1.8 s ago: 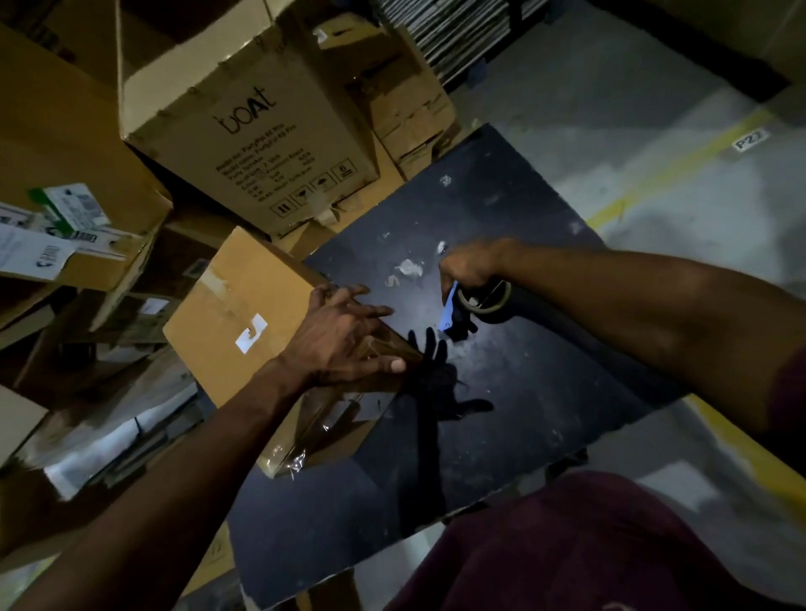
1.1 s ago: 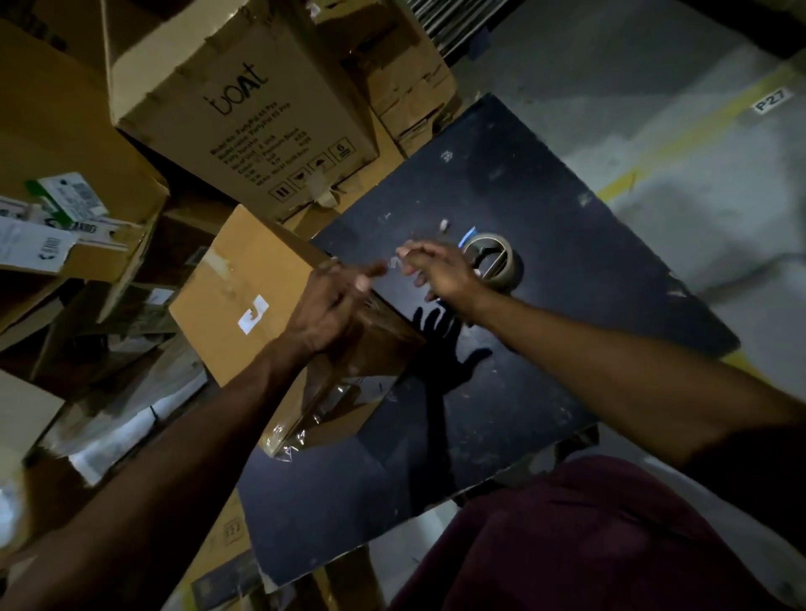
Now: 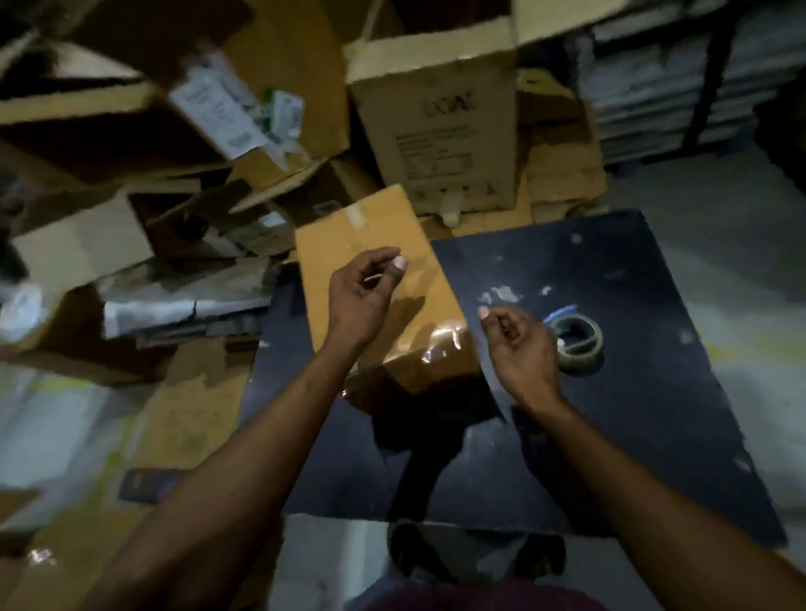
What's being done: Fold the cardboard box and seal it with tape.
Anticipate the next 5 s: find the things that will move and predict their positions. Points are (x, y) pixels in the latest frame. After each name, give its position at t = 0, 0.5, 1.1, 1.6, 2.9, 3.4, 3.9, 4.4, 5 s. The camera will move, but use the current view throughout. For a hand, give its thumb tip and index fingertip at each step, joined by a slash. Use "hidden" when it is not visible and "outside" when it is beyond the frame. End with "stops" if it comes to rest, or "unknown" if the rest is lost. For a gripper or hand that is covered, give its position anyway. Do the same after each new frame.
small brown cardboard box: (382, 296) (357, 307) (361, 309) (362, 308) (371, 308) (373, 307) (387, 301) (378, 303) (378, 308)
left hand: (400, 259)/(398, 256) (287, 335)/(297, 331) (327, 377)/(331, 369) (345, 396)/(331, 379) (353, 401)/(331, 357) (301, 325)/(300, 309) (408, 318)/(422, 296) stops
right hand: (489, 308)/(486, 324) (325, 343)/(326, 315) (325, 345)/(323, 315) (332, 338)/(326, 314) (332, 341)/(328, 315) (452, 255)/(442, 258) (463, 395)/(495, 331) (412, 416)/(443, 358) (456, 327)/(454, 312)

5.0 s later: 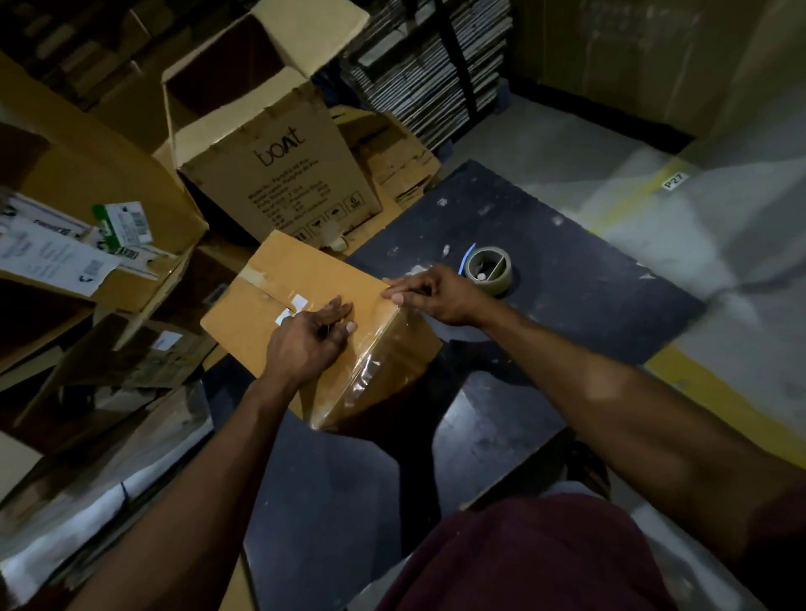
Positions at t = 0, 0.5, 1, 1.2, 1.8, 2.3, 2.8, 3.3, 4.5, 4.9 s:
small brown cardboard box: (321, 330) (329, 324) (328, 316) (326, 324) (312, 333) (315, 337) (310, 337) (306, 340) (308, 338) (316, 332)
left hand: (353, 320)/(349, 299) (352, 323)/(348, 302) (346, 326)/(342, 318) (310, 376)/(308, 365) (332, 439)/(309, 384) (340, 437)/(309, 382) (336, 421)/(306, 376) (314, 412)/(310, 388) (348, 402)/(317, 359) (363, 399)/(327, 350)
right hand: (396, 301)/(386, 292) (420, 300)/(390, 287) (388, 331)/(390, 301) (409, 345)/(392, 296) (354, 403)/(346, 336) (343, 414)/(328, 358) (348, 404)/(324, 358) (328, 402)/(327, 357) (395, 348)/(431, 284) (410, 402)/(415, 339)

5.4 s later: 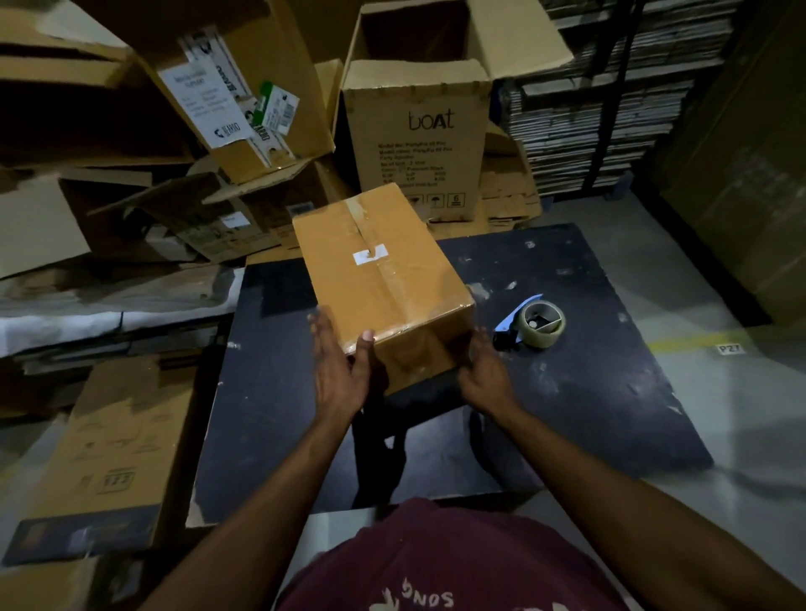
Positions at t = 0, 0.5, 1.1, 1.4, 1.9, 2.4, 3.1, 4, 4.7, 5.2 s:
small brown cardboard box: (384, 283) (371, 286) (355, 288) (349, 298) (364, 296) stops
blue tape dispenser with tape roll: (533, 324) (533, 324) (533, 324) (533, 324) (533, 324) (532, 331) (535, 356) (497, 353) (375, 341) (354, 351)
left hand: (366, 331)/(319, 308) (304, 314)/(278, 300) (356, 314)/(344, 301) (302, 317)/(286, 307) (360, 313)/(323, 294) (420, 302)/(391, 286) (460, 365)/(463, 367) (459, 355)/(473, 367) (279, 386)/(287, 388) (281, 380)/(285, 398)
right hand: (461, 364)/(476, 328) (415, 364)/(407, 354) (440, 276)/(442, 270) (436, 306)/(428, 298) (452, 315)/(461, 331) (530, 323)/(516, 312) (549, 356)/(539, 334) (528, 356)/(515, 332) (388, 346)/(340, 319) (365, 346)/(317, 329)

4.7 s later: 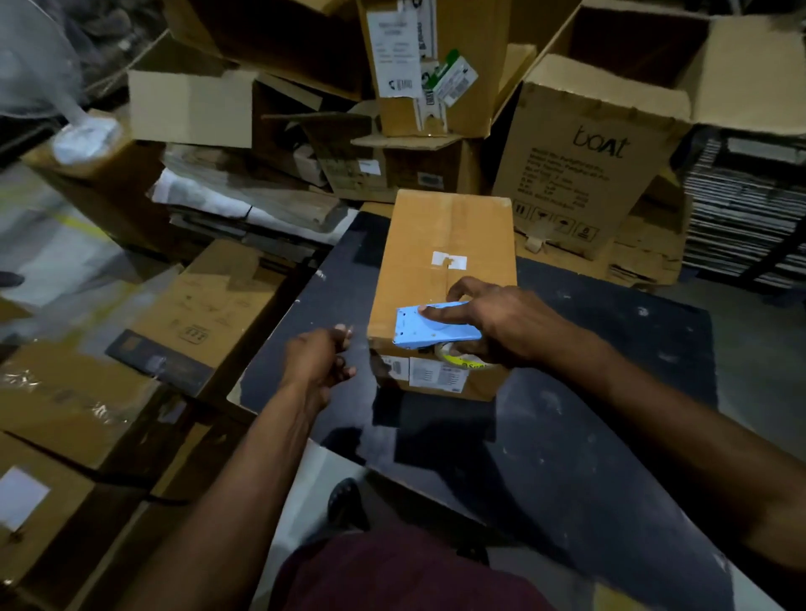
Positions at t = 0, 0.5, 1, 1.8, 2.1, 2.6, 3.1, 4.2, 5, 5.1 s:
small brown cardboard box: (446, 287) (446, 287) (446, 287) (446, 287) (448, 277) (445, 287) (445, 290) (447, 285) (470, 287) (474, 288)
blue tape dispenser with tape roll: (441, 334) (418, 333) (407, 329) (404, 331) (409, 334) (497, 342) (544, 347) (632, 361) (617, 445) (610, 447)
left hand: (343, 329)/(348, 334) (346, 324)/(343, 342) (343, 326)/(342, 344) (357, 338)/(352, 342) (365, 365)/(379, 325) (377, 361)/(383, 325) (443, 386)/(454, 332) (513, 393)/(513, 343) (533, 374)/(515, 350) (533, 361)/(520, 341)
right hand: (450, 343)/(420, 299) (430, 333)/(396, 298) (420, 323)/(387, 297) (412, 332)/(386, 311) (419, 329)/(402, 313) (485, 327)/(500, 323) (522, 333)/(543, 346) (638, 373)/(663, 369) (646, 428)/(619, 422) (624, 446)/(599, 435)

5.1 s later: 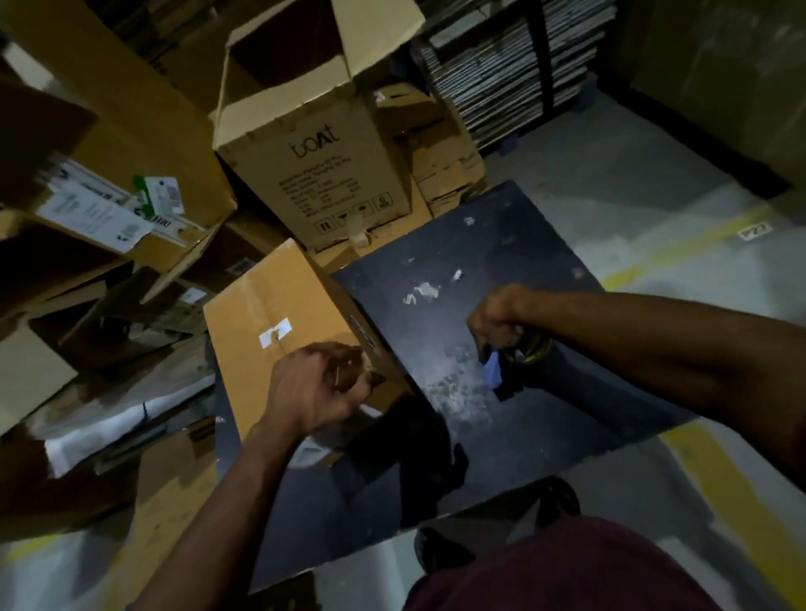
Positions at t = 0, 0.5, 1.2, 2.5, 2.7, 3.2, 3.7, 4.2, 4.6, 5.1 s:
small brown cardboard box: (300, 346) (307, 340) (308, 331) (255, 375) (247, 373) (225, 391) (278, 368) (280, 362) stops
blue tape dispenser with tape roll: (510, 357) (495, 364) (503, 336) stops
left hand: (366, 374)/(355, 361) (394, 395)/(379, 371) (352, 336)/(355, 311) (174, 450)/(194, 438) (173, 481)/(215, 451) (169, 478)/(248, 442) (244, 392)/(237, 366) (246, 383)/(244, 359) (248, 376)/(245, 353) (273, 385)/(284, 364)
right hand: (512, 350)/(498, 354) (477, 362)/(490, 352) (368, 312)/(370, 296) (235, 390)/(230, 382) (227, 415)/(226, 395) (217, 416)/(223, 395) (402, 423)/(402, 377) (352, 417)/(388, 364) (353, 460)/(356, 402) (363, 363)/(362, 345)

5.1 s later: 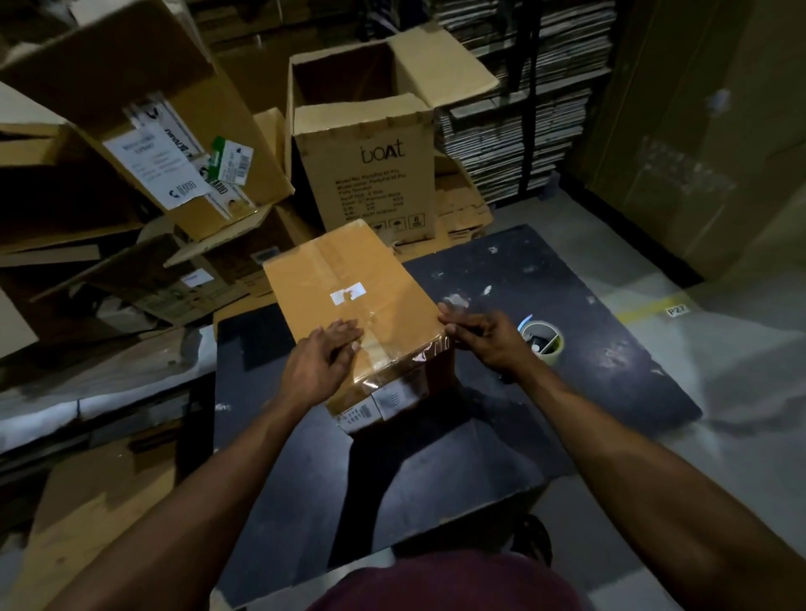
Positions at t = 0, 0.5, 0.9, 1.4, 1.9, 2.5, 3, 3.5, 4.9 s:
left hand: (356, 343)/(359, 329) (354, 345)/(358, 331) (324, 355)/(329, 339) (329, 415)/(324, 354) (347, 407)/(330, 349) (351, 400)/(329, 351) (330, 395)/(327, 356) (304, 371)/(328, 352) (415, 362)/(402, 330)
right hand: (447, 332)/(441, 319) (445, 350)/(439, 318) (433, 369)/(422, 324) (353, 391)/(351, 354) (371, 415)/(351, 356) (343, 412)/(352, 358) (339, 410)/(352, 358) (359, 409)/(351, 357) (447, 349)/(441, 327)

